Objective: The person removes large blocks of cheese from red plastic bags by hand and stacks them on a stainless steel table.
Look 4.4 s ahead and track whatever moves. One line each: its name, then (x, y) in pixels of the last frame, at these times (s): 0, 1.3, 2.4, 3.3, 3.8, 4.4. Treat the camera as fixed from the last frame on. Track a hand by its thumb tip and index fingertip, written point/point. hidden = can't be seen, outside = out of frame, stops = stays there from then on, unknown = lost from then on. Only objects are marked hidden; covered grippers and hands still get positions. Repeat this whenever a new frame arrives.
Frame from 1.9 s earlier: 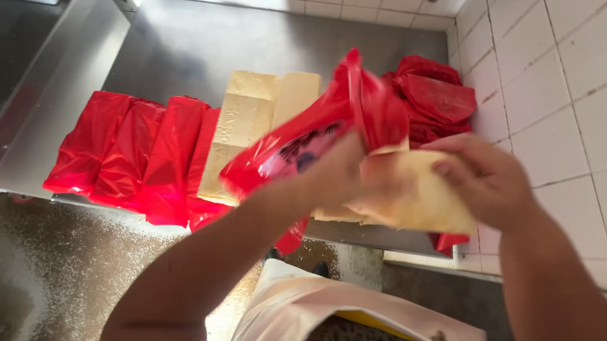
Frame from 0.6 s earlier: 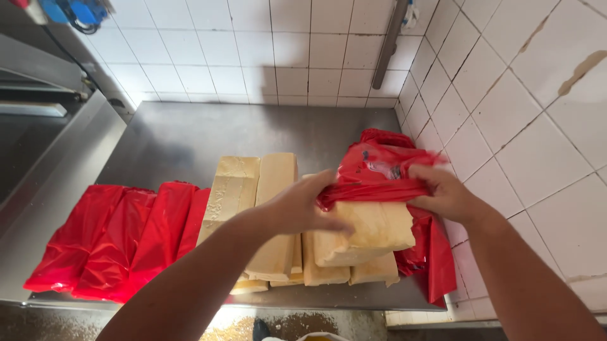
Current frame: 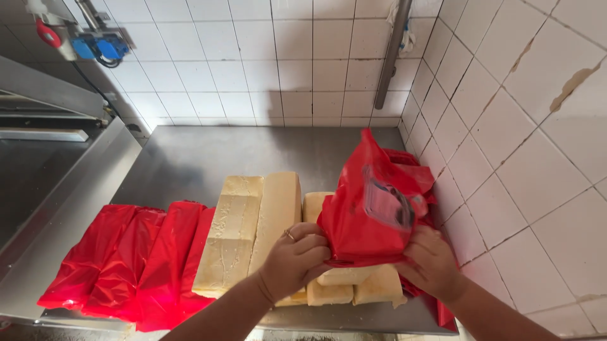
red plastic bag with label: (372, 210) (372, 223) (171, 274) (184, 249) stops
red plastic bag with label: hidden hidden hidden (430, 250) (430, 226) (425, 284)
left hand: (331, 264)/(328, 256) (348, 274)/(328, 230) (130, 276)/(138, 265) unknown
right hand: (393, 263)/(403, 257) (362, 267)/(360, 254) (144, 294)/(162, 282) (431, 294)/(464, 282) (471, 214)/(468, 224) (455, 232)/(421, 232)

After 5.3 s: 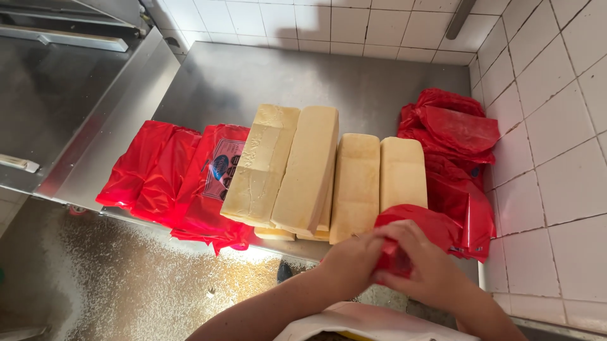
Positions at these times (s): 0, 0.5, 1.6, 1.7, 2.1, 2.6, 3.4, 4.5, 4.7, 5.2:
pale yellow cheese block: (306, 169) (306, 169) (306, 169) (306, 169) (306, 169) (306, 169) (335, 176) (345, 178) stops
red plastic bag with label: (413, 237) (409, 262) (194, 183) stops
left hand: (389, 271)/(384, 250) (353, 249)/(359, 237) (261, 190)/(249, 192) (261, 189)/(250, 192) (259, 189)/(249, 191) stops
right hand: (386, 275)/(387, 230) (436, 272)/(443, 265) (298, 177)/(306, 171) (298, 178)/(307, 171) (298, 175)/(303, 168) (318, 242)/(328, 233) (335, 242)/(335, 206) (368, 136)/(375, 136) (370, 136)/(376, 137) (406, 195)/(402, 202)

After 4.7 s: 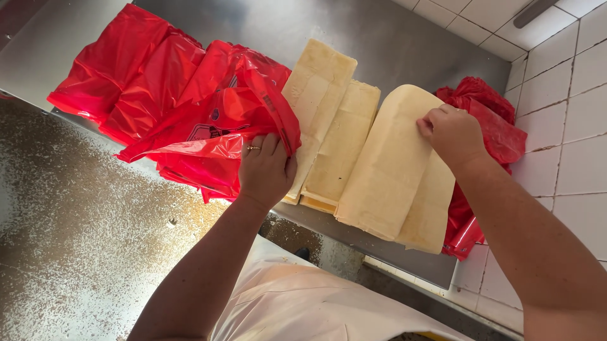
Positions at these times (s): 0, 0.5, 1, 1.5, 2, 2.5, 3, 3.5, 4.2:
red plastic bag with label: (220, 121) (218, 123) (219, 125) (219, 122) (218, 124) (231, 124) (307, 158) (283, 153) (278, 145)
left hand: (292, 155)/(283, 151) (294, 155)/(283, 155) (292, 157)/(283, 153) (292, 157)/(283, 154) (295, 156)/(283, 156) (304, 169)/(298, 164) (360, 184)/(360, 163) (357, 183)/(351, 150) (341, 181)/(343, 162)
right hand: (425, 121)/(431, 124) (453, 200)/(445, 205) (428, 133)/(427, 131) (427, 124)/(422, 126) (438, 156)/(449, 164) (410, 237)/(411, 218) (411, 212)/(415, 185) (391, 152)/(400, 154) (384, 146)/(392, 142)

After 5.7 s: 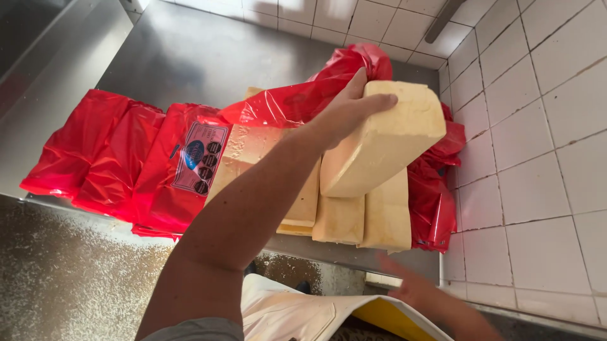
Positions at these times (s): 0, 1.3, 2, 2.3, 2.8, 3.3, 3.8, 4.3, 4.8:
pale yellow cheese block: (384, 137) (382, 136) (385, 141) (386, 154) (395, 176) (399, 176) hidden hidden hidden
red plastic bag with label: (308, 93) (317, 88) (317, 93) (324, 98) (341, 109) (399, 109) (402, 134) (394, 140) (378, 175)
left hand: (406, 102)/(373, 69) (381, 88)/(375, 79) (383, 95)/(379, 86) (389, 122)/(373, 89) (403, 174)/(399, 132) (385, 194)/(373, 144) (383, 207)/(358, 187) (349, 196)/(339, 180) (359, 206)/(341, 148)
right hand: (397, 279)/(386, 259) (354, 192)/(372, 180) (361, 269)/(375, 283) (404, 205)/(407, 188) (398, 118)/(397, 96) (427, 188)/(435, 147) (409, 201)/(425, 184) (408, 184)/(409, 174) (377, 205)/(377, 185)

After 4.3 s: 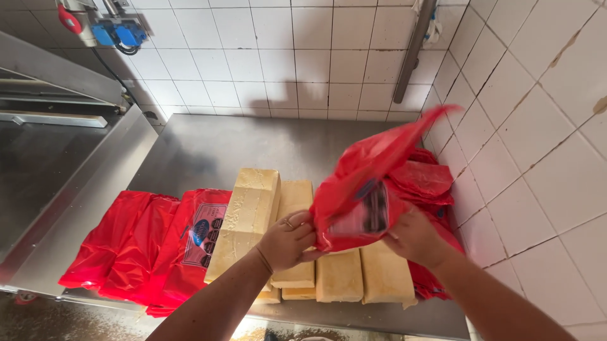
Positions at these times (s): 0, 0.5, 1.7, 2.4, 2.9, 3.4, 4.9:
red plastic bag with label: (365, 194) (363, 228) (160, 257) (161, 236) stops
red plastic bag with label: hidden hidden hidden hidden (427, 243) (447, 224) (373, 273)
left hand: (326, 251)/(316, 238) (340, 260)/(317, 210) (108, 277)/(112, 245) (162, 263)/(166, 246) (167, 258)/(165, 252) (182, 318)/(186, 293) (344, 314)/(347, 287)
right hand: (379, 232)/(377, 223) (362, 257)/(361, 238) (148, 261)/(148, 263) (313, 251)/(309, 254) (433, 255)/(467, 250) (468, 236)/(471, 231) (381, 297)/(376, 275)

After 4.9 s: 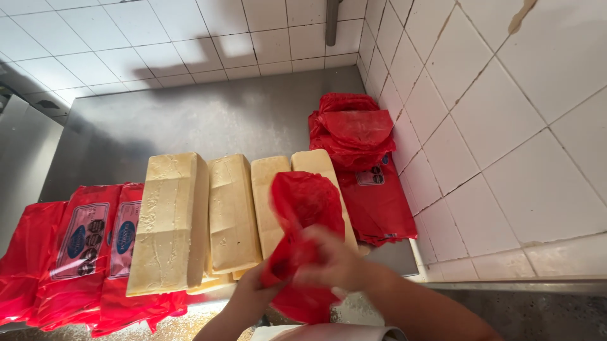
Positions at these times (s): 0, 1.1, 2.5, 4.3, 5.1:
red plastic bag with label: (305, 242) (313, 278) (323, 271) hidden (70, 248)
left hand: (284, 286)/(286, 258) (268, 301)/(277, 273) (266, 304)/(259, 299) unknown
right hand: (306, 270)/(303, 246) (325, 259)/(325, 254) (350, 252)/(346, 238) (180, 137)/(183, 141) (174, 156)/(207, 160)

